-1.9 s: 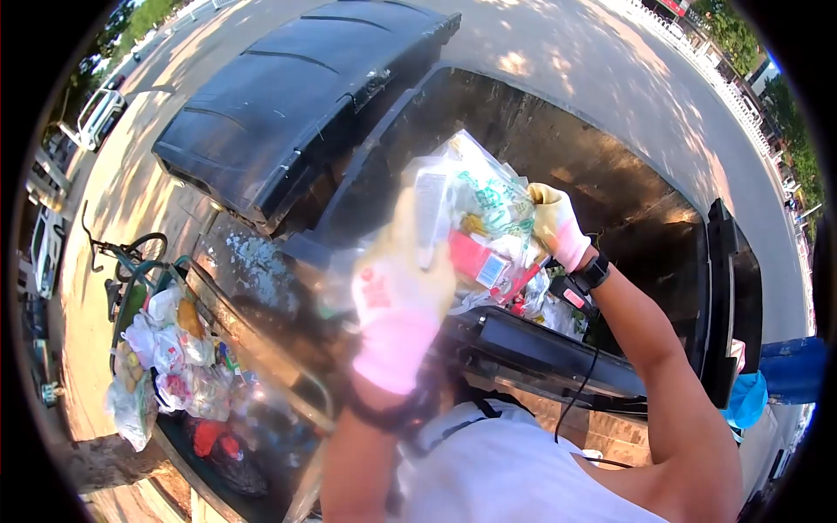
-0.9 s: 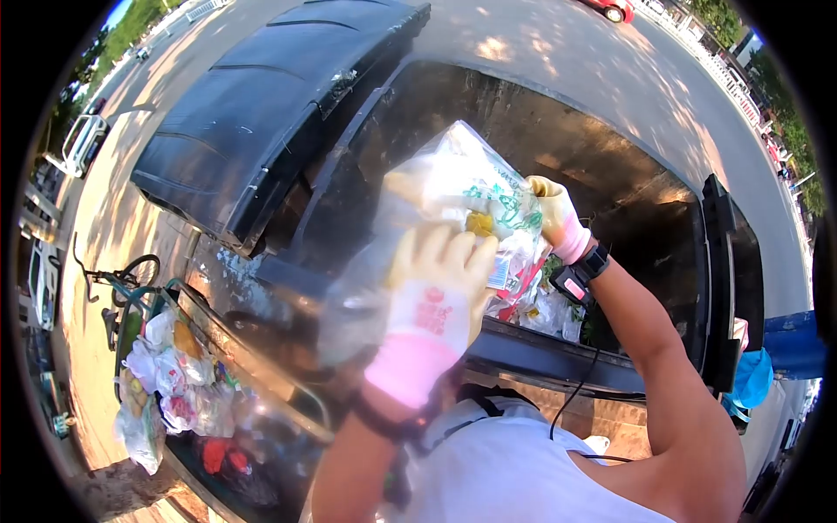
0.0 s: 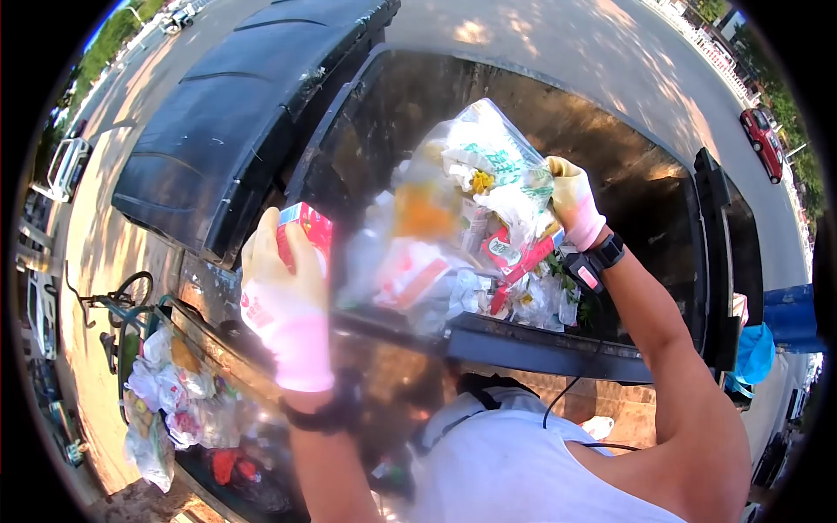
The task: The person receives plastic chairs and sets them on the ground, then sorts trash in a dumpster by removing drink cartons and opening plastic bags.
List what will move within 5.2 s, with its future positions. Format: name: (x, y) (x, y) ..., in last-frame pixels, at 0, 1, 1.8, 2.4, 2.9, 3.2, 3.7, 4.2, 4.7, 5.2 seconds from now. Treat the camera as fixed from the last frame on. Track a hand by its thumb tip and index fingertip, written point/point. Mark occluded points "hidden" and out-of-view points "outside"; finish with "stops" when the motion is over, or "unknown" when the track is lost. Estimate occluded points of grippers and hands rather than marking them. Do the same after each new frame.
clear plastic bag with green print: (458, 209) (451, 239) (452, 237) (451, 212) (434, 238) stops
red drink carton with barcode: (305, 235) (306, 382) (310, 398) (339, 466) (377, 496) (374, 486) (371, 476) (351, 450) (355, 395) (315, 411)
white and blue milk carton: hidden hidden hidden hidden hidden hidden hidden (501, 222) (453, 239) (294, 446)
left hand: (292, 227)/(274, 216) (275, 371)/(277, 358) (279, 383)/(283, 373) (316, 456)/(322, 454) (363, 470)/(369, 474) (363, 466)/(369, 470) (360, 460)/(365, 464) (327, 434)/(331, 432) (320, 398)/(321, 387) (289, 454)/(286, 436)
right hand: (528, 178)/(530, 171) (510, 217)/(501, 219) (510, 216)/(501, 217) (506, 194)/(507, 187) (501, 247)/(504, 238) (488, 264)/(486, 257) (480, 268)/(480, 254) (508, 231)/(513, 227) (459, 253)/(458, 238) (303, 459)/(294, 439)

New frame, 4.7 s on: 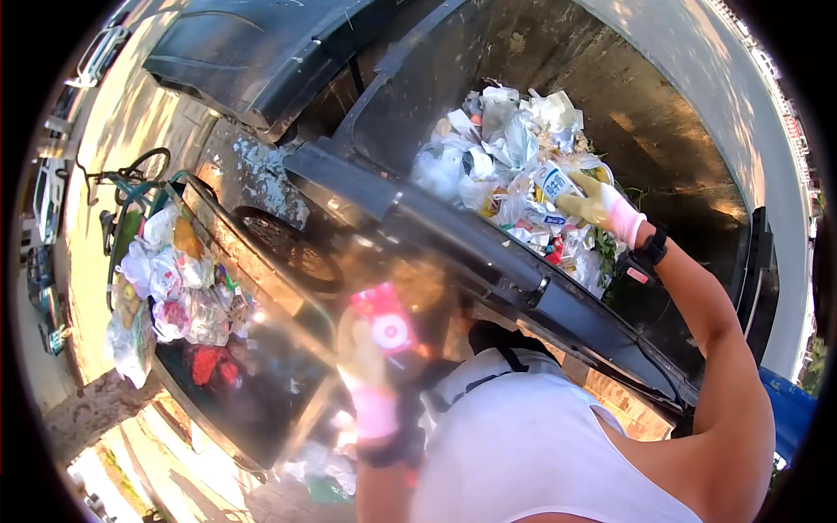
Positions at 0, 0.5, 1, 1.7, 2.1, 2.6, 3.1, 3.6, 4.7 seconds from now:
red drink carton with barcode: (385, 320) (303, 372) (339, 459) hidden hidden hidden hidden hidden hidden
white and blue milk carton: (555, 184) (317, 380) (326, 458) hidden hidden hidden hidden hidden hidden
left hand: (356, 321)/(356, 306) (303, 385)/(303, 361) (339, 466)/(329, 457) (352, 457)/(351, 456) (324, 436)/(325, 433) (352, 436)/(351, 432) (301, 356)/(283, 338) (412, 158)/(412, 128) (414, 158)/(412, 132)
right hand: (560, 202)/(557, 185) (327, 400)/(317, 370) (326, 458)/(318, 432) (359, 343)/(344, 309) (459, 291)/(475, 237) (462, 285)/(473, 233) (539, 235)/(530, 209) (542, 191)/(540, 187) (531, 220)/(538, 206)

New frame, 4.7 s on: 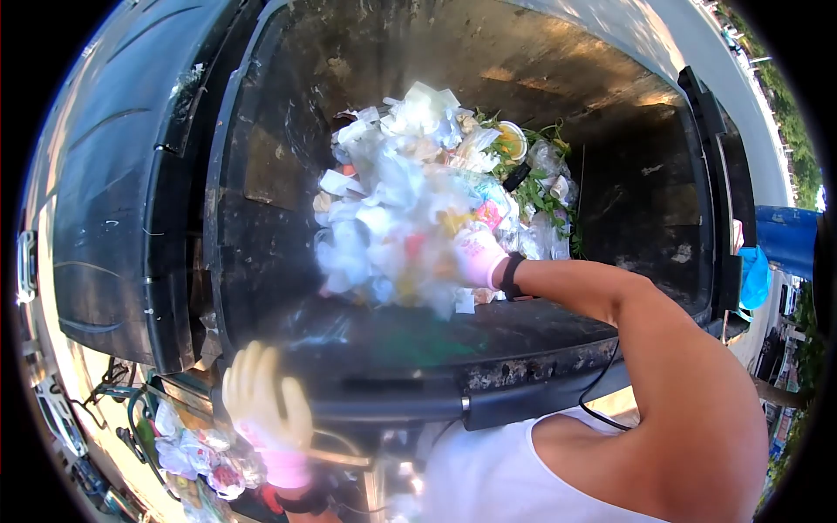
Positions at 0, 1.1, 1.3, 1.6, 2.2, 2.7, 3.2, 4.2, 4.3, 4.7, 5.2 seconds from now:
small white drink carton: hidden (304, 358) (313, 368) (296, 365) (294, 364) (294, 363) (293, 363) (291, 361) (289, 360) (252, 373) (245, 487)
red drink carton with cartoon face: (488, 213) (488, 213) (488, 213) (488, 213) (488, 213) (488, 213) (473, 211) (496, 206) (494, 207) (477, 142) (391, 230)
left hand: (284, 382)/(266, 355) (303, 382)/(272, 332) (306, 384)/(273, 330) (296, 378)/(274, 332) (290, 377)/(270, 329) (291, 376)/(269, 330) (289, 374)/(266, 330) (297, 368)/(265, 335) (300, 366)/(264, 337) (276, 374)/(238, 343) (242, 498)/(226, 466)
right hand: (446, 273)/(448, 247) (321, 367)/(327, 338) (306, 354)/(319, 344) (359, 283)/(363, 300) (475, 207)/(478, 210) (494, 201)/(494, 192) (458, 222)/(475, 202) (488, 213)/(503, 200) (489, 207)/(501, 199) (503, 148)/(494, 138) (389, 327)/(373, 285)

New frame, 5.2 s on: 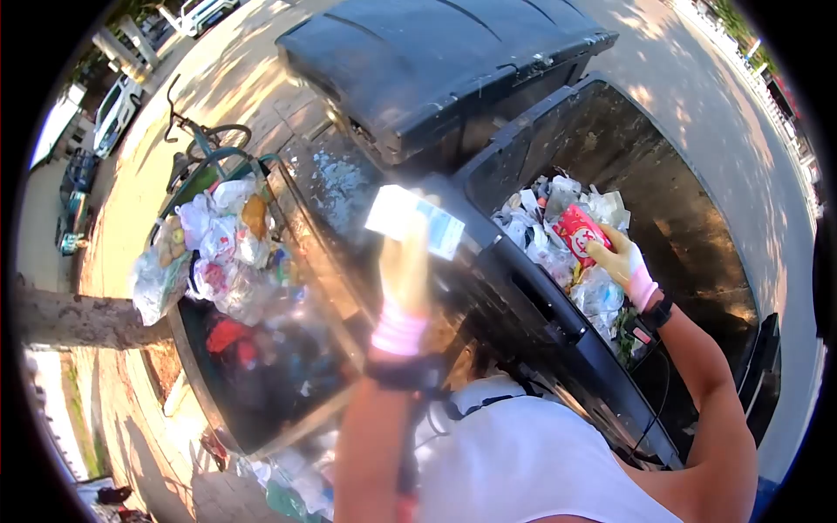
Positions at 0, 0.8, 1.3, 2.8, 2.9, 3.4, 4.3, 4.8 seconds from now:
red drink carton with cartoon face: (581, 234) (369, 429) (369, 429) hidden hidden hidden hidden hidden
left hand: (417, 217)/(418, 199) (362, 475)/(355, 471) (415, 490)/(411, 489) (282, 405)/(280, 391) (279, 401)/(278, 389) (248, 367)/(232, 351) (234, 373)/(236, 372) (224, 390)/(226, 391)
right hand: (590, 247)/(588, 229) (335, 426)/(318, 396) (316, 331)/(315, 308) (311, 390)/(314, 382) (312, 389)/(313, 380) (297, 338)/(296, 311) (314, 320)/(311, 288) (312, 317)/(313, 288)

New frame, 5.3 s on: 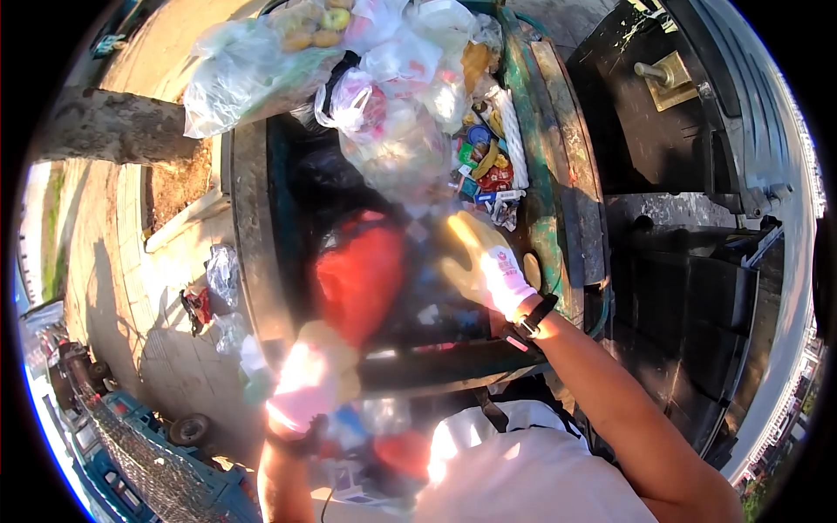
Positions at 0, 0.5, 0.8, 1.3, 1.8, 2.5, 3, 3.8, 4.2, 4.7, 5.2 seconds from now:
black and red plastic garbage bag: (358, 268) (381, 337) (384, 337) (406, 321) (525, 333) hidden (785, 369) (776, 350) (773, 373) (765, 375) (762, 360)
left hand: (348, 377)/(342, 373) (342, 417)/(342, 414) (336, 406)/(336, 405) (350, 404)/(347, 399) (444, 425)/(446, 415) (774, 362)/(760, 309) (766, 370)/(765, 341) (756, 391)/(759, 370) (770, 389)/(769, 383) (774, 405)/(774, 401) (787, 352)/(782, 345)
right hand: (452, 261)/(457, 221) (425, 315)/(421, 309) (429, 327)/(431, 306) (479, 306)/(465, 301) (625, 362)/(621, 347) unknown

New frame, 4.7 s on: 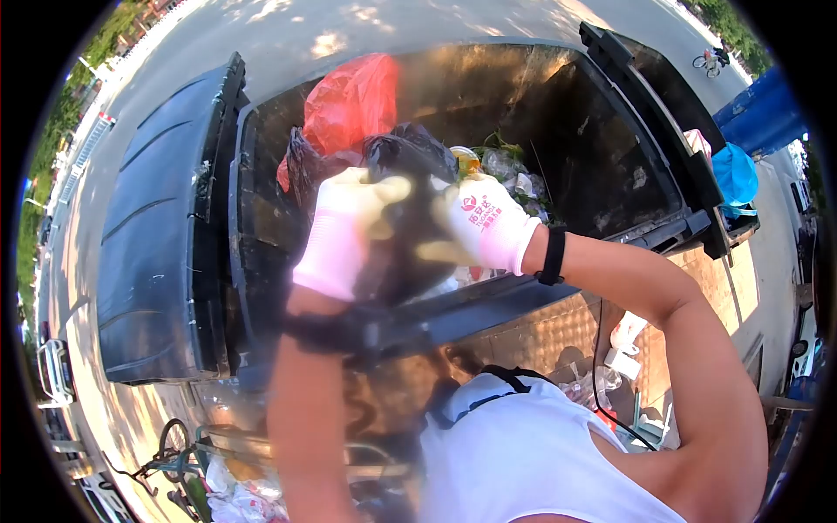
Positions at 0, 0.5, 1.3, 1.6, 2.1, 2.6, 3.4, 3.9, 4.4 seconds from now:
black and red plastic garbage bag: (386, 183) (343, 218) (344, 245) (373, 235) (397, 229) (360, 269) (335, 220) (336, 224) (343, 227)
left hand: (406, 182)/(400, 182) (288, 212)/(296, 214) (303, 264)/(294, 277) (299, 225)/(297, 238) (345, 206)/(344, 224) (334, 260)/(333, 252) (274, 197)/(288, 196) (282, 145)/(292, 148) (321, 245)/(335, 264)
right hand: (434, 249)/(461, 228) (356, 223)/(386, 219) (348, 187)/(356, 199) (390, 175)/(406, 194) (377, 261)/(392, 242) (340, 239)/(366, 236) (323, 139)/(362, 148) (334, 235)/(347, 221) (311, 211)/(316, 193)

